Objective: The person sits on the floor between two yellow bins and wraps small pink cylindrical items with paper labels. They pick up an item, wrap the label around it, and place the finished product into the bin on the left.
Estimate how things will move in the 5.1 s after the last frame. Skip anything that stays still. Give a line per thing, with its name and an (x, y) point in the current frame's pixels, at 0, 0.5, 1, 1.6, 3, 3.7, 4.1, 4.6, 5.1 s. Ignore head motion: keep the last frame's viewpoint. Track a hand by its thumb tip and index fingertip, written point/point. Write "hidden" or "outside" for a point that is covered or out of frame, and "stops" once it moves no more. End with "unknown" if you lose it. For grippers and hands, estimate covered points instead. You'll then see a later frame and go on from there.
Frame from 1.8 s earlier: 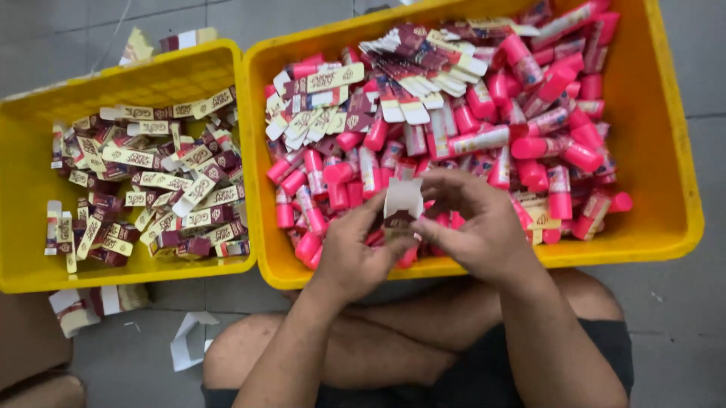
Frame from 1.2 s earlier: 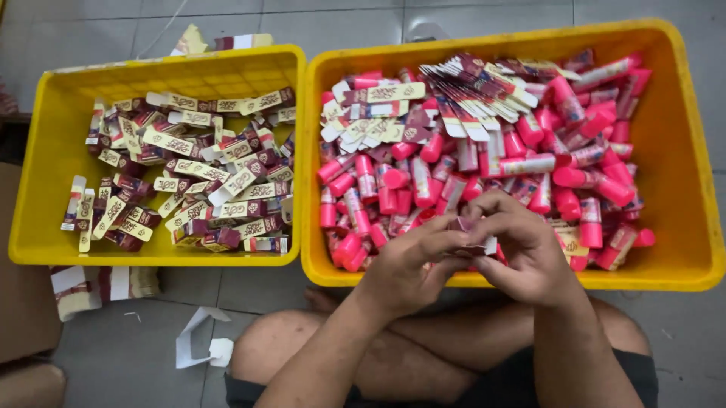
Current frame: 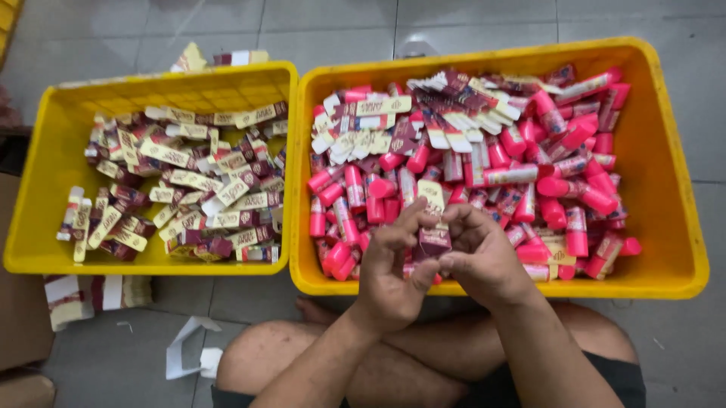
maroon and cream paper carton: (431, 221) (440, 218) (442, 217) (447, 218) (216, 166) hidden hidden hidden hidden
maroon and cream paper carton: (377, 110) (377, 110) (377, 110) (377, 110) (377, 110) (361, 106) (379, 127) (384, 96) (423, 226)
left hand: (439, 265)/(417, 246) (433, 252)/(418, 244) (426, 244)/(410, 233) (428, 252)/(425, 244) (252, 202)/(240, 170) (313, 215)/(300, 177) (321, 213)/(309, 175) (327, 201)/(312, 170) (437, 240)/(421, 185)
right hand: (437, 262)/(444, 214) (438, 269)/(448, 222) (443, 261)/(444, 216) (440, 264)/(442, 222) (449, 237)/(451, 206) (375, 133)/(373, 109) (393, 129)/(392, 103) (388, 124)/(400, 93) (436, 251)/(434, 212)

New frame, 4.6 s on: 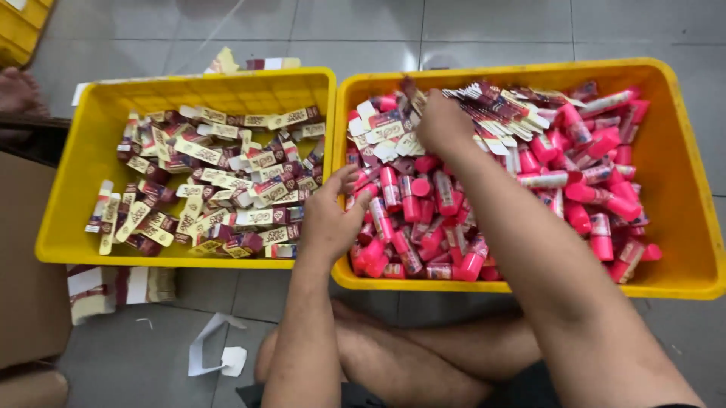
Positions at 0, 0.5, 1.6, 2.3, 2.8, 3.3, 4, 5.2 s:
maroon and cream paper carton: (414, 104) (463, 222) (496, 225) (488, 231) (461, 214) (476, 225) (477, 231) (490, 217)
left hand: (370, 196)/(356, 167) (484, 232)/(464, 183) (489, 251)/(484, 206) (497, 246)/(506, 244) (485, 232)/(497, 222) (511, 283)/(507, 253) (471, 277)/(470, 263) (499, 257)/(492, 237)
right hand: (418, 130)/(430, 102) (473, 246)/(471, 210) (493, 243)/(498, 215) (494, 247)/(500, 241) (488, 237)/(497, 211) (491, 258)/(494, 225) (491, 284)/(494, 232) (502, 265)/(498, 215)

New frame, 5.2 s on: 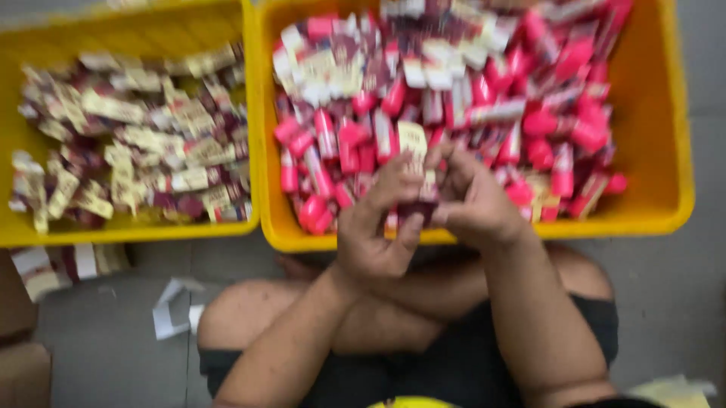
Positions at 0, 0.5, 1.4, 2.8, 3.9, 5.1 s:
maroon and cream paper carton: (415, 170) (416, 171) (422, 180) (429, 175) hidden hidden
maroon and cream paper carton: hidden hidden hidden hidden (446, 57) (430, 199)
left hand: (424, 216)/(416, 194) (417, 208)/(415, 180) (424, 217)/(417, 212) (431, 219)/(411, 192) (365, 174)/(356, 148) (442, 245)/(425, 178)
right hand: (430, 223)/(431, 164) (442, 200)/(435, 149) (439, 221)/(425, 153) (442, 218)/(445, 138) (489, 47)/(485, 45) (424, 263)/(435, 156)

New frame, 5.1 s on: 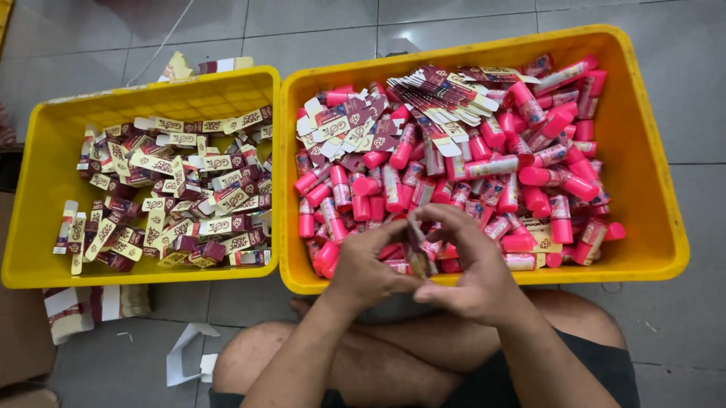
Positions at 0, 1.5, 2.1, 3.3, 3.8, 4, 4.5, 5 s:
maroon and cream paper carton: (417, 247) (425, 249) (398, 227) (419, 230) (218, 175) hidden hidden hidden
maroon and cream paper carton: (335, 125) (335, 125) (335, 125) (335, 125) (335, 125) (335, 125) (337, 123) (395, 257)
left hand: (430, 290)/(414, 228) (431, 268)/(438, 262) (411, 243)/(414, 231) (422, 282)/(420, 247) (255, 193)/(243, 172) (256, 204)/(220, 170) (284, 204)/(270, 170) (333, 208)/(368, 187)
right hand: (411, 306)/(420, 209) (442, 261)/(440, 252) (420, 250)/(429, 220) (430, 278)/(436, 223) (386, 198)/(394, 180) (358, 144)/(351, 112) (356, 136)/(341, 104) (431, 266)/(426, 234)

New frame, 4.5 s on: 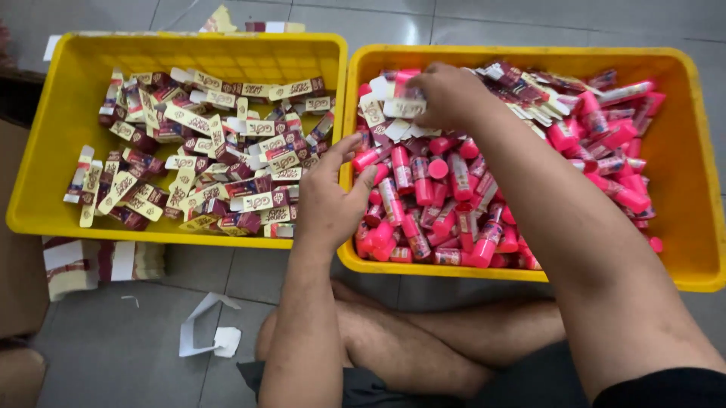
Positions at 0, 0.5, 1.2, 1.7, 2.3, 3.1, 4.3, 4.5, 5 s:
maroon and cream paper carton: (408, 104) (493, 240) (498, 211) (501, 207) (521, 220) (508, 228) (490, 215) (351, 135) (239, 186)
maroon and cream paper carton: hidden (444, 112) (444, 112) (444, 112) (444, 112) (444, 112) (444, 112) (444, 112) (412, 121)
left hand: (372, 174)/(360, 139) (437, 183)/(462, 168) (510, 260)/(501, 187) (521, 227)/(496, 173) (527, 245)/(524, 203) (533, 239)/(548, 236) (521, 220)/(536, 210) (406, 137)/(413, 122) (359, 168)/(338, 135)
right hand: (423, 120)/(411, 86) (516, 255)/(525, 221) (532, 243)/(549, 176) (519, 218)/(536, 187) (522, 247)/(543, 193) (538, 234)/(547, 224) (550, 260)/(542, 195) (490, 186)/(501, 157) (423, 134)/(422, 128)

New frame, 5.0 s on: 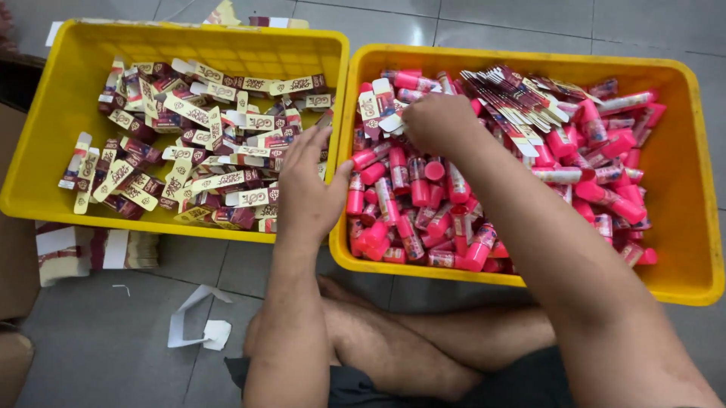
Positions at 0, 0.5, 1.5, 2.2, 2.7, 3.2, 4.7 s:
maroon and cream paper carton: (406, 118) (455, 190) (519, 246) (523, 213) (544, 229) (533, 236) (505, 203)
left hand: (347, 161)/(328, 128) (432, 200)/(450, 188) (507, 277)/(522, 251) (507, 247)/(501, 191) (512, 255)/(528, 231) (517, 249)/(535, 249) (523, 248)/(518, 241)
right hand: (417, 132)/(416, 126) (470, 208)/(476, 218) (527, 283)/(499, 210) (500, 248)/(525, 183) (523, 252)/(529, 240) (529, 238)/(539, 222) (504, 237)/(517, 221)

